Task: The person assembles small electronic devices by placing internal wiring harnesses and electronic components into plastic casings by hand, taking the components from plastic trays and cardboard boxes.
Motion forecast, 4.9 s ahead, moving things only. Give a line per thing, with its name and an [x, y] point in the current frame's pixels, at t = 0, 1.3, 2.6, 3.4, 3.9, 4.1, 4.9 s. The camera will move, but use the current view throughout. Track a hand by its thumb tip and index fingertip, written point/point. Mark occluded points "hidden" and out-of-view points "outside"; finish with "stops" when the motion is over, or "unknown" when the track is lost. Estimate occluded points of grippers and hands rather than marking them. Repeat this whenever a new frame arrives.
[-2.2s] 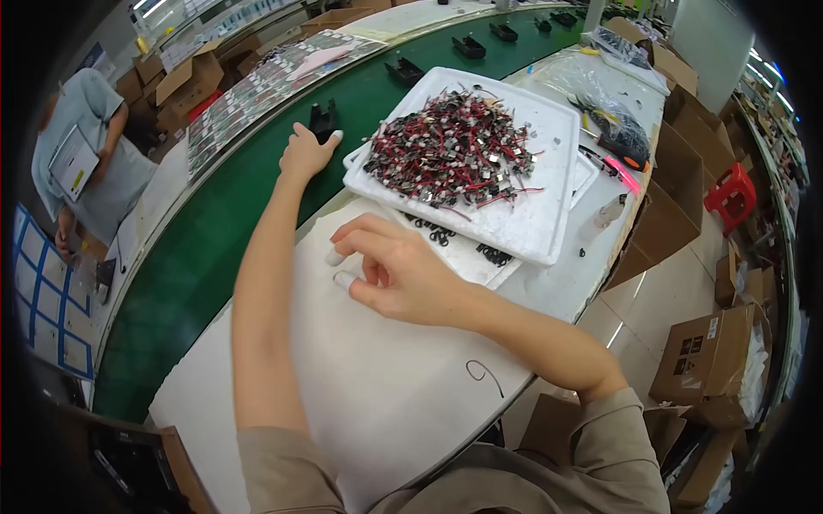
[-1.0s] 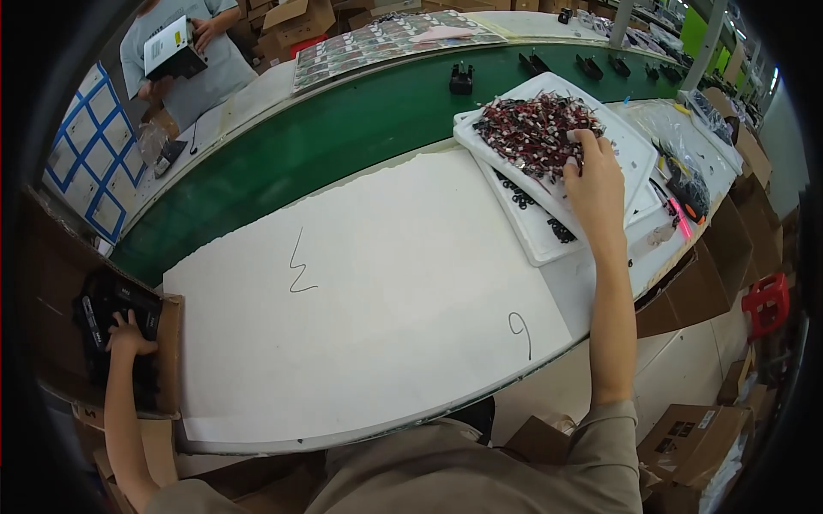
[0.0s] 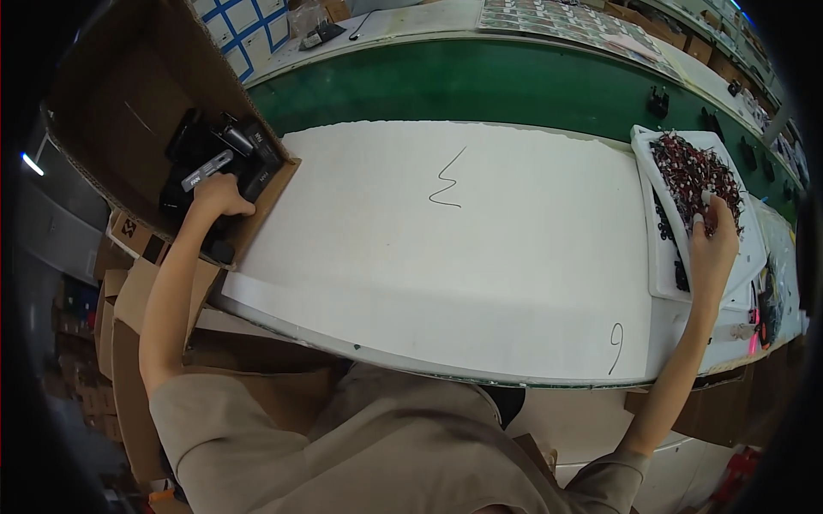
black plastic casing: [210, 173] [566, 119] [533, 158] [529, 161] [526, 164] [523, 170] [612, 91]
small component with red and black wires: hidden [642, 202] [590, 158] [565, 173] [569, 178] [566, 181] hidden
small component with red and black wires: hidden [618, 203] [585, 212] stops
small component with red and black wires: hidden [637, 209] [600, 195] stops
left hand: [247, 214]/[232, 188] [571, 140]/[567, 108] [531, 206]/[534, 164] [542, 212]/[538, 169] [544, 215]/[532, 177] [542, 217]/[533, 181] [607, 113]/[581, 92]
right hand: [706, 219]/[712, 196] [647, 190]/[648, 182] [598, 165]/[594, 158] [579, 177]/[579, 170] [568, 187]/[580, 181] [560, 190]/[573, 183] [639, 176]/[644, 168]

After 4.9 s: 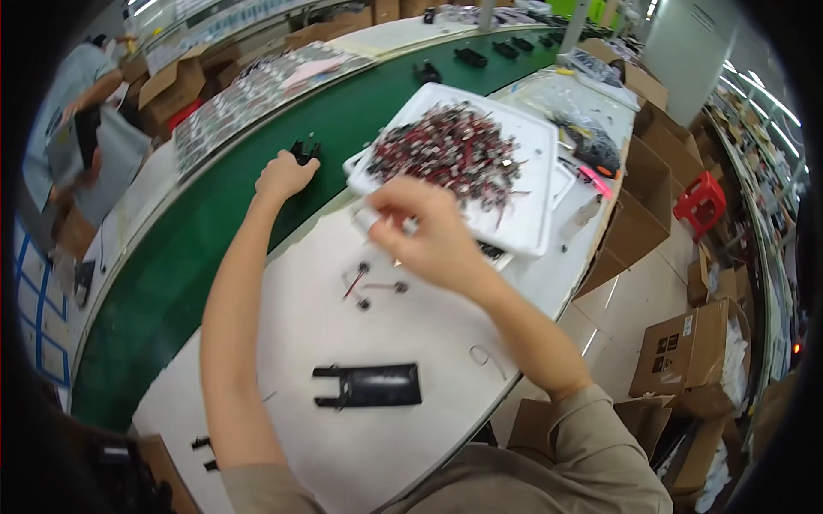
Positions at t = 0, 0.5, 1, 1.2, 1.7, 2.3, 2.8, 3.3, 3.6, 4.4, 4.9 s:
black plastic casing: [304, 154] [363, 120] stops
black plastic casing: [373, 385] [373, 385] [376, 371] [364, 360] [354, 366] [362, 363] [352, 354] [354, 355] [355, 354] [355, 352] [347, 360]
small component with red and black wires: [395, 287] [395, 287] [395, 287] [395, 287] [397, 276] [328, 337] [335, 330] [326, 345] [322, 350] hidden hidden
left hand: [321, 164]/[290, 162] [352, 128]/[328, 124] [381, 409]/[401, 348] [378, 401]/[405, 378] [399, 406]/[359, 373] [392, 402]/[361, 370] [388, 405]/[356, 365] [393, 401]/[360, 373] [395, 401]/[361, 378] [402, 399]/[367, 373] [395, 402]/[365, 372]
right hand: [375, 226]/[374, 212] [357, 231]/[357, 218] [410, 201]/[397, 187] [396, 256]/[368, 250] [409, 276]/[397, 259] [360, 317]/[318, 279] [370, 312]/[332, 305] [354, 326]/[291, 305] [356, 326]/[290, 306] [355, 331]/[312, 316] [344, 342]/[299, 333]

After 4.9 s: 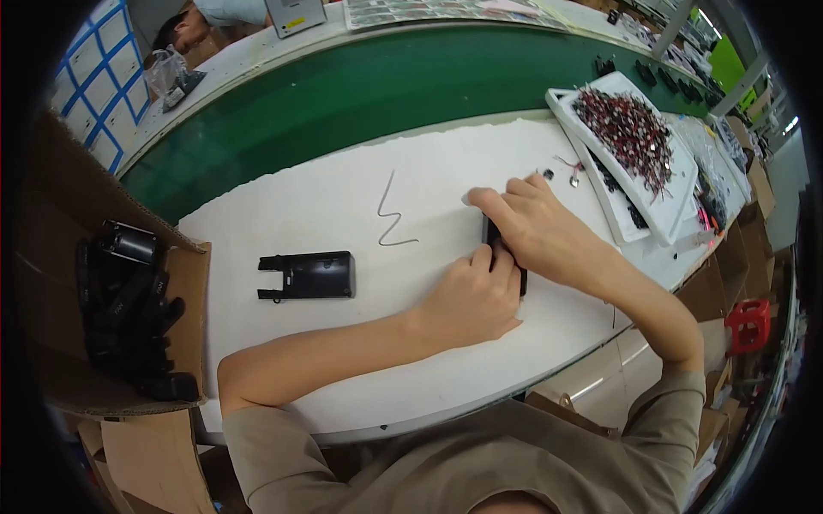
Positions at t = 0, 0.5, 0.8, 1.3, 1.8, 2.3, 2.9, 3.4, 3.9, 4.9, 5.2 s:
black plastic casing: [502, 248] [508, 243] [507, 251] [506, 249] [534, 202] [553, 57] [597, 63] stops
black plastic casing: [310, 275] [310, 275] [310, 275] [310, 275] [310, 275] [310, 275] [320, 271] [476, 211] [496, 191] [536, 189] [539, 188]
small component with red and black wires: [543, 198] [543, 198] [543, 198] [543, 198] [543, 198] [543, 198] [543, 198] [538, 205] [581, 161] [566, 173] [569, 171]
left hand: [504, 314]/[502, 270] [499, 314]/[499, 265] [499, 315]/[499, 267] [504, 306]/[498, 262] [501, 258]/[490, 221] [540, 72]/[524, 69] [320, 284]/[315, 210] [454, 224]/[479, 207] [475, 172]/[466, 114] [519, 216]/[533, 164] [522, 213]/[535, 162]
right hand: [506, 230]/[480, 198] [526, 226]/[502, 167] [517, 223]/[481, 190] [527, 233]/[487, 180] [586, 208]/[587, 144] [573, 212]/[573, 191] [573, 200]/[564, 182] [534, 213]/[519, 171] [562, 164]/[553, 155] [553, 174]/[564, 142] [555, 174]/[562, 148]

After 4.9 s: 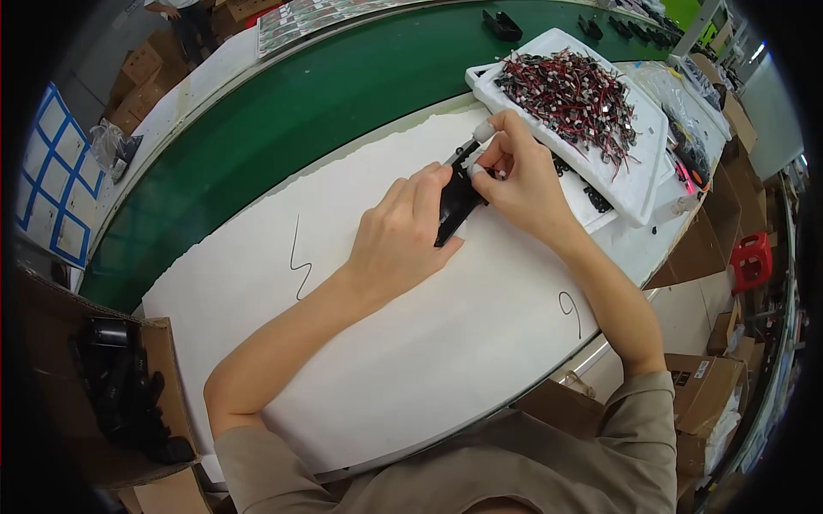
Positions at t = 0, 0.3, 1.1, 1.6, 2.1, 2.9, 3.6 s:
black plastic casing: [454, 200] [455, 199] [454, 200] [457, 208] [432, 169] [473, 179] [427, 82]
small component with red and black wires: [489, 171] [491, 170] [474, 168] [480, 171] [476, 146] [498, 150] hidden
left hand: [449, 230]/[446, 171] [449, 226]/[447, 169] [454, 227]/[448, 170] [458, 229]/[458, 167] [431, 203]/[429, 147] [448, 214]/[470, 141] [422, 107]/[412, 63]
right hand: [479, 172]/[486, 131] [481, 172]/[483, 140] [476, 172]/[476, 140] [478, 172]/[477, 135] [466, 172]/[480, 109] [486, 159]/[497, 100] [491, 143]/[529, 90]

